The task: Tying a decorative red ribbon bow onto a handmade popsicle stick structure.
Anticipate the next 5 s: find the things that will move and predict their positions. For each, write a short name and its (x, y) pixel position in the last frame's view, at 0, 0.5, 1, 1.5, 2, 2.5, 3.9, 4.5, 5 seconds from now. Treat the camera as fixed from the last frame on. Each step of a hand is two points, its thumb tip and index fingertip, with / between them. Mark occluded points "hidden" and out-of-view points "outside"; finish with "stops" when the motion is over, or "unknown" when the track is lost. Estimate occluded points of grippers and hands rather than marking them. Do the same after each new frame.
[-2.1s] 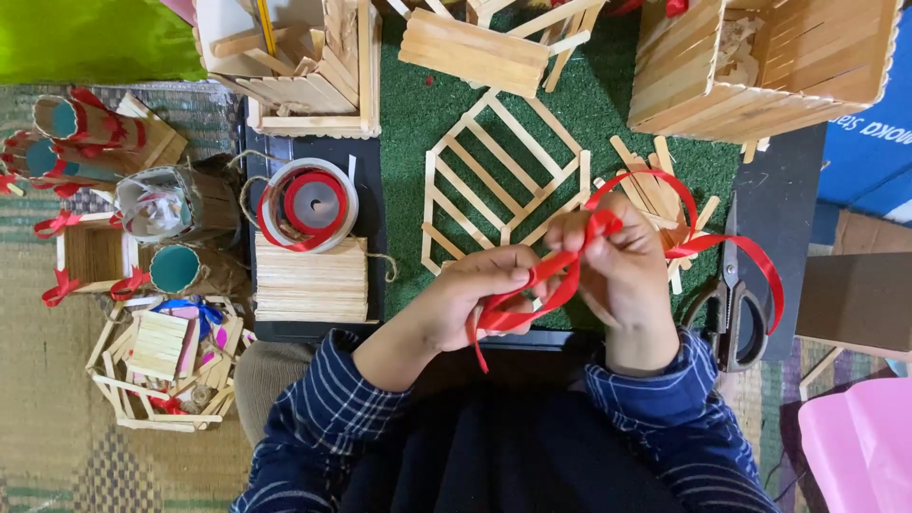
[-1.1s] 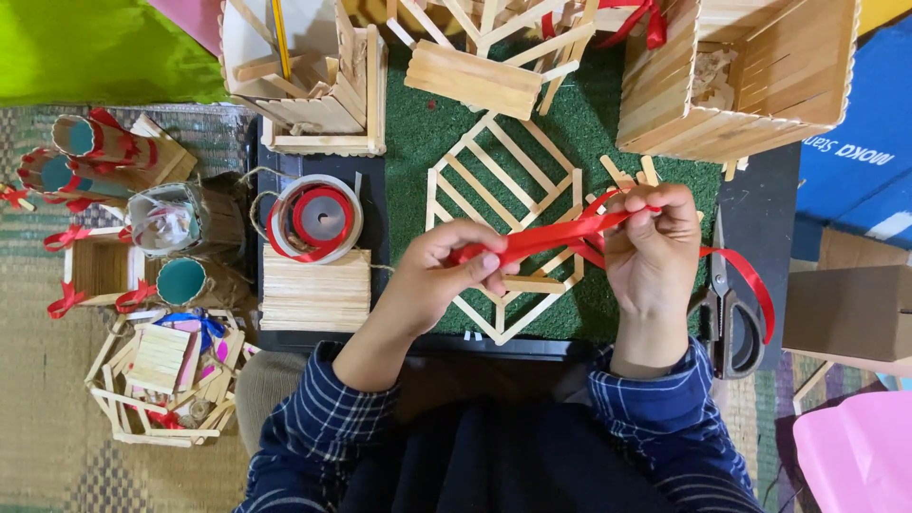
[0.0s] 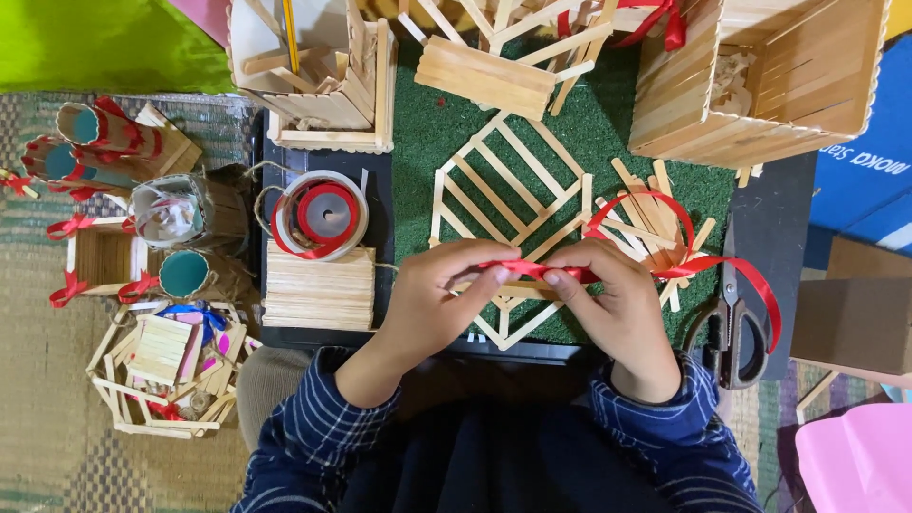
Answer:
short red satin ribbon: (529, 268) (531, 263) (533, 261) (521, 241) (523, 239) (540, 314) (557, 303) (539, 313) (539, 303)
left hand: (503, 271)/(523, 250) (496, 259)/(505, 237) (493, 259)/(503, 227) (446, 235)/(452, 207) (444, 232)/(454, 219) (540, 333)/(549, 281) (536, 302)/(541, 307) (528, 296)/(535, 296) (526, 289)/(536, 290)
right hand: (547, 275)/(543, 268) (544, 274)/(540, 259) (544, 273)/(540, 255) (604, 253)/(592, 248) (595, 243)/(587, 244) (547, 316)/(555, 309) (534, 306)/(531, 296) (541, 300)/(534, 289) (543, 295)/(526, 271)

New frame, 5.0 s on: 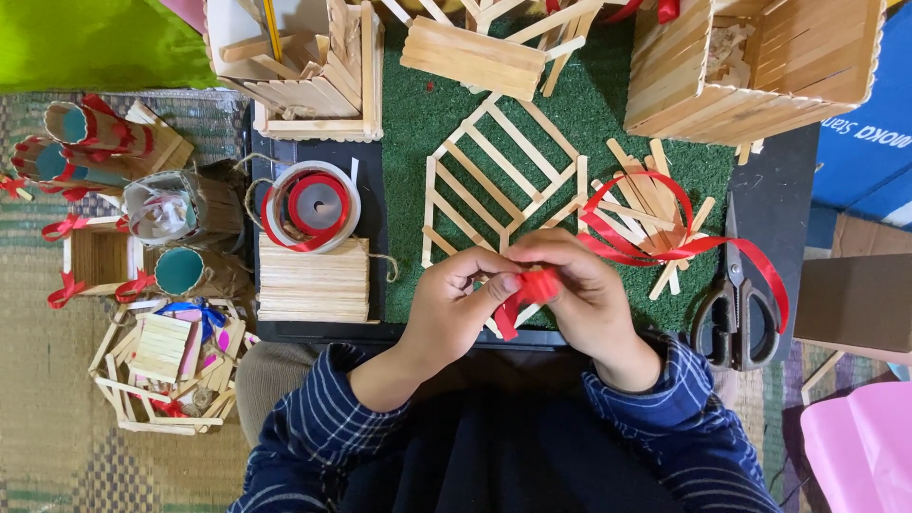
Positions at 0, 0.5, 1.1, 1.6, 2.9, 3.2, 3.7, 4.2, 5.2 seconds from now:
short red satin ribbon: (529, 289) (524, 278) (502, 260) (505, 275) (509, 277) (511, 273) (513, 273) (508, 285) (505, 283)
left hand: (516, 276)/(526, 276) (518, 276)/(522, 285) (467, 253)/(481, 263) (432, 246)/(448, 246) (500, 276)/(491, 270) (499, 274)/(486, 258) (507, 270)/(505, 260) (496, 278)/(509, 281) (507, 277)/(506, 275)
right hand: (532, 281)/(515, 257) (520, 284)/(520, 277) (530, 287)/(522, 271) (589, 293)/(577, 287) (531, 278)/(529, 267) (537, 270)/(518, 278) (526, 268)/(514, 275) (512, 272)/(501, 265) (524, 283)/(508, 289)

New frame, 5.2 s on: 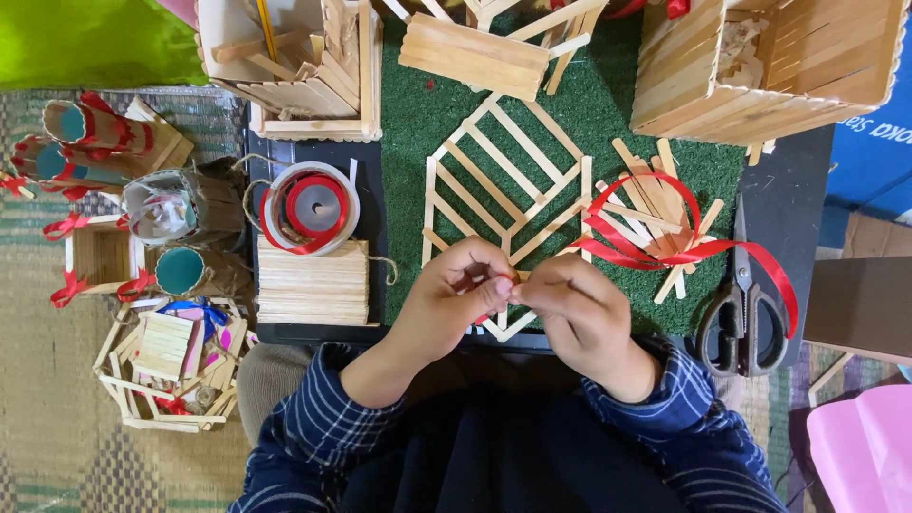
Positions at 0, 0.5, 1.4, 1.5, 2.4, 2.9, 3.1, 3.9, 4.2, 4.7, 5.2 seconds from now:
short red satin ribbon: (506, 286) (524, 292) (509, 264) (516, 264) (515, 270) (539, 271) (549, 268) (518, 274) (523, 282) (525, 280) (507, 268)
left hand: (509, 281)/(508, 278) (510, 294)/(520, 295) (505, 270)/(505, 286) (507, 268)/(510, 278) (517, 266)/(525, 277) (516, 279)/(531, 280) (481, 274)/(503, 276) (515, 292)/(516, 259) (528, 302)/(519, 300) (537, 300)/(532, 303) (516, 265)/(511, 280)
right hand: (526, 287)/(509, 292) (534, 291)/(553, 257) (522, 269)/(525, 271) (525, 264)/(531, 265) (562, 287)/(548, 277) (560, 252)/(547, 251) (568, 247)/(557, 246) (560, 263)/(554, 262) (539, 283)/(537, 282) (541, 288)/(538, 286) (540, 274)/(537, 253)

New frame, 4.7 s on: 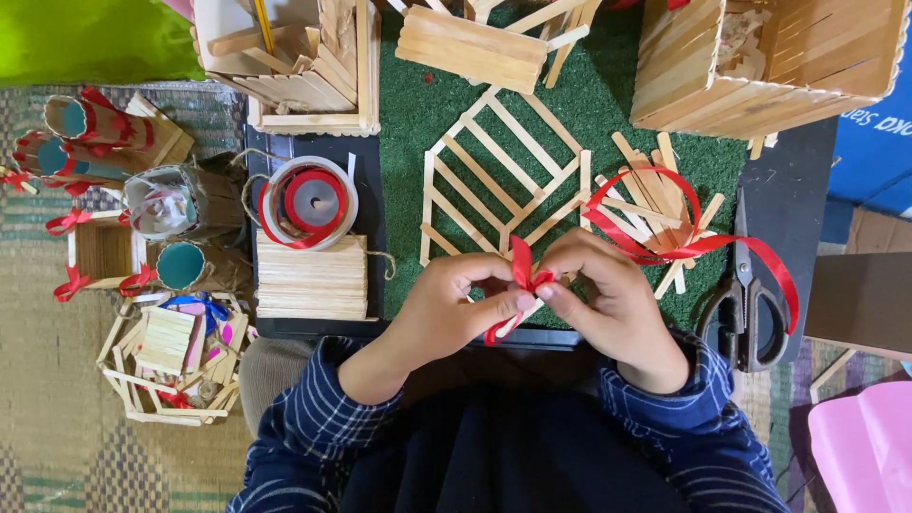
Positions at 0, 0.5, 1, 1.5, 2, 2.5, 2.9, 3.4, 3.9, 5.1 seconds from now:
short red satin ribbon: (524, 278) (507, 266) (508, 258) (519, 262) (529, 291) (530, 289) (523, 290) (521, 297) (514, 281) (510, 305)
left hand: (536, 297)/(532, 301) (515, 263)/(511, 278) (513, 259)/(507, 265) (521, 265)/(517, 262) (531, 292)/(525, 288) (538, 294)/(530, 280) (533, 303)/(523, 287) (532, 306)/(529, 294) (516, 290)/(510, 288) (507, 302)/(521, 294)
right hand: (541, 285)/(537, 283) (540, 272)/(537, 250) (548, 269)/(552, 244) (588, 255)/(584, 230) (553, 276)/(543, 275) (548, 269)/(545, 269) (549, 267)/(543, 266) (563, 277)/(536, 261) (549, 260)/(531, 271) (523, 314)/(530, 300)

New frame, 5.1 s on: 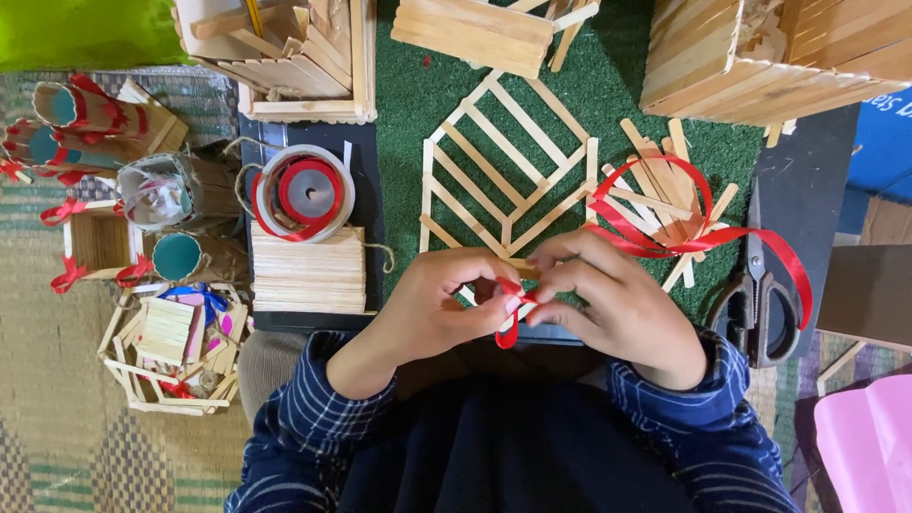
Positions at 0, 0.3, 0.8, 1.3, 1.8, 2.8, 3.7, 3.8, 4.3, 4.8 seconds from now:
short red satin ribbon: (512, 302) (517, 303) (529, 292) (532, 300) (530, 310) (515, 295) (543, 277) (550, 270) (529, 247) (529, 269)
left hand: (509, 299)/(524, 291) (517, 301)/(534, 291) (512, 279)/(524, 270) (536, 303)/(534, 302) (533, 314)/(540, 305) (511, 299)/(511, 303) (538, 289)/(547, 288) (541, 283)/(550, 272) (538, 272)/(530, 249) (527, 293)/(524, 280)
right hand: (525, 311)/(533, 297) (528, 318)/(533, 300) (557, 272)/(539, 291) (549, 293)/(540, 295) (553, 296)/(550, 308) (577, 285)/(552, 299) (597, 245)/(567, 261) (607, 247)/(556, 242) (542, 266)/(536, 249) (546, 269)/(542, 287)

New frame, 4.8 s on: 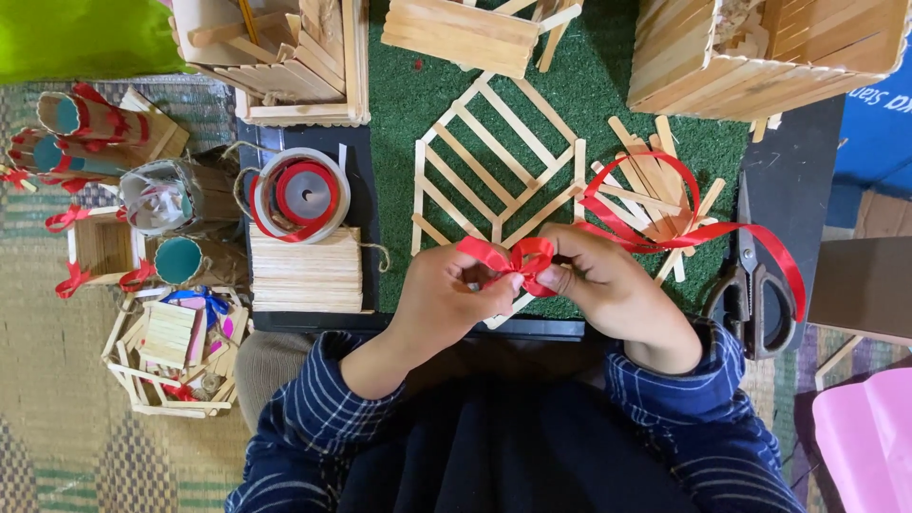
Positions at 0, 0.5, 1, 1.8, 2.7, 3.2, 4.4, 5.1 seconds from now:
short red satin ribbon: (519, 264) (534, 275) (527, 260) (548, 265) (534, 261) (533, 260) (541, 298) (538, 314)
left hand: (518, 287)/(515, 275) (533, 296)/(529, 293) (526, 268)/(524, 265) (550, 293)/(546, 279) (538, 277)/(530, 264) (535, 281)/(529, 262) (532, 304)/(536, 300) (526, 317)/(522, 313)
right hand: (535, 263)/(532, 280) (549, 268)/(540, 216) (554, 254)/(538, 247) (580, 238)/(581, 238) (604, 259)/(572, 194) (569, 258)/(576, 204) (550, 276)/(549, 299) (548, 290)/(549, 314)

